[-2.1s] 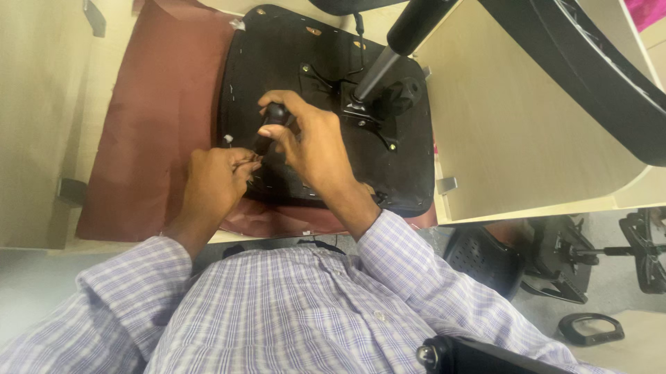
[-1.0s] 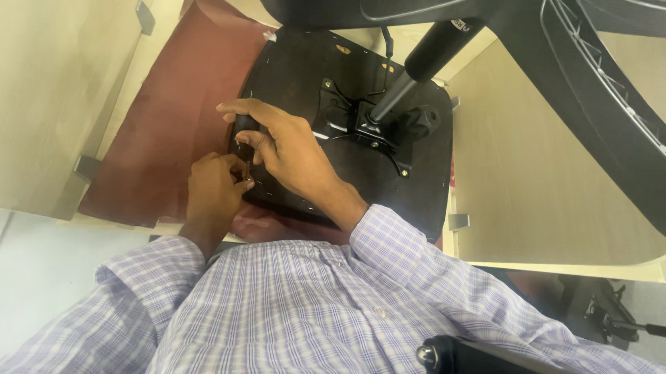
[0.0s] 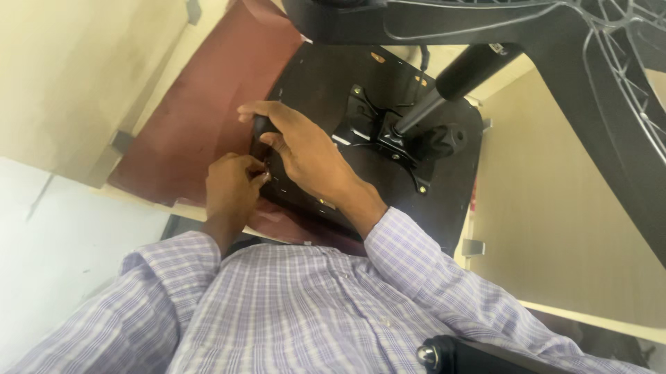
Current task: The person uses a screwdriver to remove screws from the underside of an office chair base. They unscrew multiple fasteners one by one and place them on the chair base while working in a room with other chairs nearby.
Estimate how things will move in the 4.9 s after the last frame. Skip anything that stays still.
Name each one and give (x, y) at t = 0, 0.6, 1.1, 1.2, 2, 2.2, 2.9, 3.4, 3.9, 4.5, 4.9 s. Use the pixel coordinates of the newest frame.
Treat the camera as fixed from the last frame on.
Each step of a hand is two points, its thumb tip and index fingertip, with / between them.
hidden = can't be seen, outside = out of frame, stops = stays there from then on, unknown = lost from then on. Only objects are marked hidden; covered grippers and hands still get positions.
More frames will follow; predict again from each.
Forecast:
black-handled screwdriver: (264, 145) (264, 143) (266, 149) (272, 148) (279, 154) (282, 151) (277, 153) (276, 152) (277, 151) (279, 152) (279, 147)
left hand: (266, 175)/(262, 167) (266, 179)/(259, 172) (268, 182)/(264, 169) (267, 185)/(265, 173) (268, 188)/(265, 176) (269, 190)/(261, 180) (269, 180)/(263, 174) (271, 178)/(261, 175) (265, 185)/(262, 178) stops
right hand: (267, 136)/(245, 107) (271, 121)/(247, 96) (266, 138)/(243, 100) (276, 133)/(253, 103) (279, 138)/(272, 109) (286, 131)/(289, 97) (270, 143)/(273, 109) (273, 139)/(271, 114) (277, 137)/(274, 109) (278, 139)/(283, 105) (278, 128)/(280, 99)

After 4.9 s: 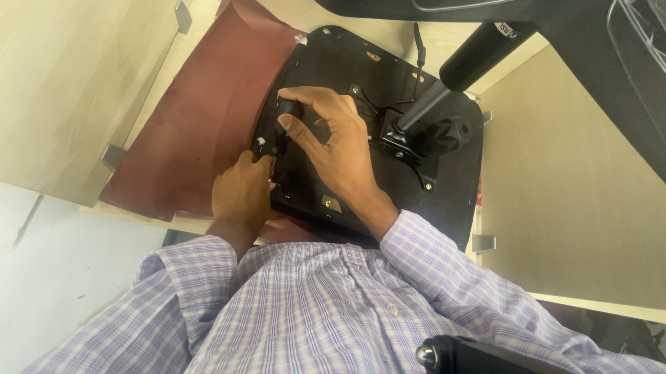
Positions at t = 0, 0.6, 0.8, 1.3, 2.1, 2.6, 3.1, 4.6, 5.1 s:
right hand: (280, 121)/(281, 92) (274, 132)/(274, 102) (287, 124)/(284, 82) (298, 116)/(285, 85) (287, 127)/(287, 112) (286, 131)/(288, 109) (282, 137)/(284, 105) (282, 141)/(278, 96) (284, 134)/(283, 87)

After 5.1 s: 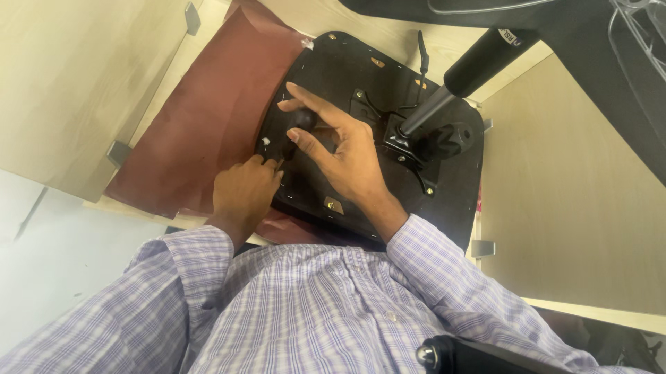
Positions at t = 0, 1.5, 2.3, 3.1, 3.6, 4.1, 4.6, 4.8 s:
black-handled screwdriver: (289, 146) (296, 146) (301, 145) (330, 186) (329, 184) (328, 186) (334, 175) (335, 175)
left hand: (280, 174)/(268, 176) (275, 167)/(263, 180) (285, 172)/(261, 191) (281, 186)/(266, 171) (281, 177)/(272, 172) (269, 184)/(269, 176) (280, 171)/(264, 188) (285, 174)/(256, 184)
right hand: (291, 134)/(291, 88) (301, 137)/(302, 101) (306, 137)/(306, 102) (350, 193)/(363, 185) (343, 206)/(357, 189) (341, 207)/(357, 187) (344, 187)/(355, 178) (344, 188)/(357, 179)

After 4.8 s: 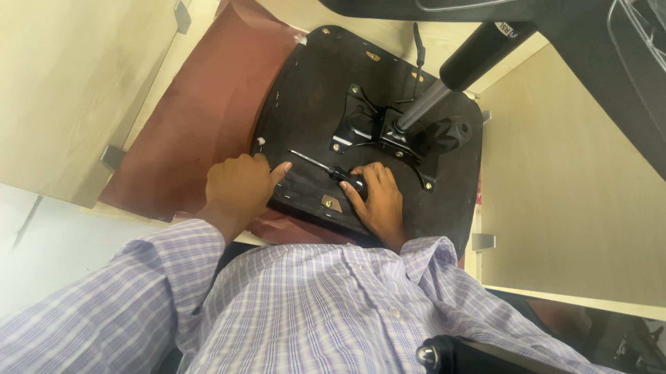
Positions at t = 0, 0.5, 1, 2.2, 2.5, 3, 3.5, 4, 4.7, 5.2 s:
black-handled screwdriver: (333, 171) (333, 171) (332, 171) (335, 169) (335, 170) (335, 171) (337, 170) (374, 172) (365, 188) (356, 184)
brass screw: hidden (266, 177) (264, 179) (266, 178) (267, 176) (267, 180) (271, 153) (247, 118) hidden hidden
left hand: (283, 171)/(254, 181) (275, 183)/(262, 176) (267, 185)/(264, 175) (273, 182)/(268, 177) (281, 182)/(265, 176) (272, 184)/(265, 178) (283, 158)/(271, 147) (314, 192)/(317, 181) (324, 205)/(331, 197) (330, 208)/(333, 201)
right hand: (342, 184)/(355, 175) (342, 183)/(354, 176) (342, 183)/(354, 175) (343, 182)/(356, 174) (344, 183)/(356, 175) (344, 182)/(356, 175) (347, 183)/(359, 176) (387, 172)/(397, 159) (376, 193)/(386, 171) (357, 181)/(367, 169)

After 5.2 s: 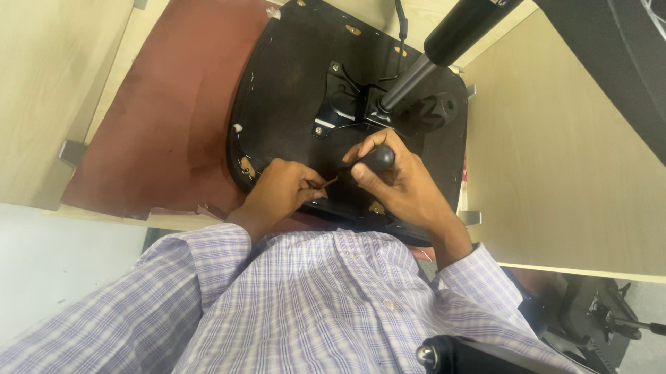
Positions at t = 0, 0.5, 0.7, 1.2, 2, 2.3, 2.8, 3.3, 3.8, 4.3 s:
black-handled screwdriver: (349, 171) (352, 172) (354, 177) (353, 176) (340, 154) (341, 156) (349, 155) stops
left hand: (321, 195)/(323, 187) (319, 190)/(321, 185) (319, 192)/(321, 191) (310, 192)/(323, 179) (326, 184)/(325, 175) (326, 174)/(330, 171) (334, 182)/(333, 174) (332, 183)/(333, 174) (332, 180)/(335, 174) (328, 176)/(334, 174)
right hand: (350, 167)/(360, 155) (350, 160)/(357, 160) (346, 174)/(349, 168) (381, 122)/(383, 169) (342, 144)/(351, 105) (360, 140)/(349, 116) (357, 149)/(352, 117) (355, 157)/(355, 117) (356, 150)/(349, 119) (361, 151)/(353, 120)

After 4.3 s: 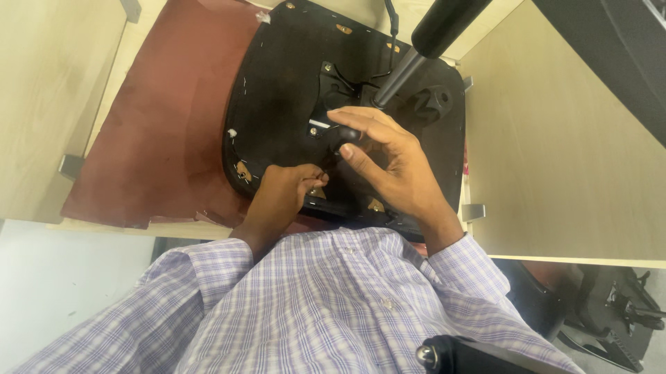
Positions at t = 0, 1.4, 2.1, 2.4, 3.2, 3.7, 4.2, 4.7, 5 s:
black-handled screwdriver: (333, 157) (354, 165) (351, 161) (347, 165) (350, 158) (373, 149) (354, 172) (360, 165) (359, 165)
left hand: (319, 178)/(325, 176) (338, 190)/(333, 183) (333, 188)/(333, 186) (326, 186)/(333, 184) (328, 190)/(329, 179) (318, 200)/(312, 190) (320, 205)/(311, 181) (325, 198)/(314, 181) (324, 198)/(299, 193)
right hand: (345, 152)/(334, 122) (359, 156)/(356, 121) (355, 157)/(358, 104) (349, 159)/(341, 120) (366, 151)/(366, 131) (409, 139)/(414, 128) (363, 185)/(372, 171) (366, 179)/(375, 167) (366, 178)/(375, 167)

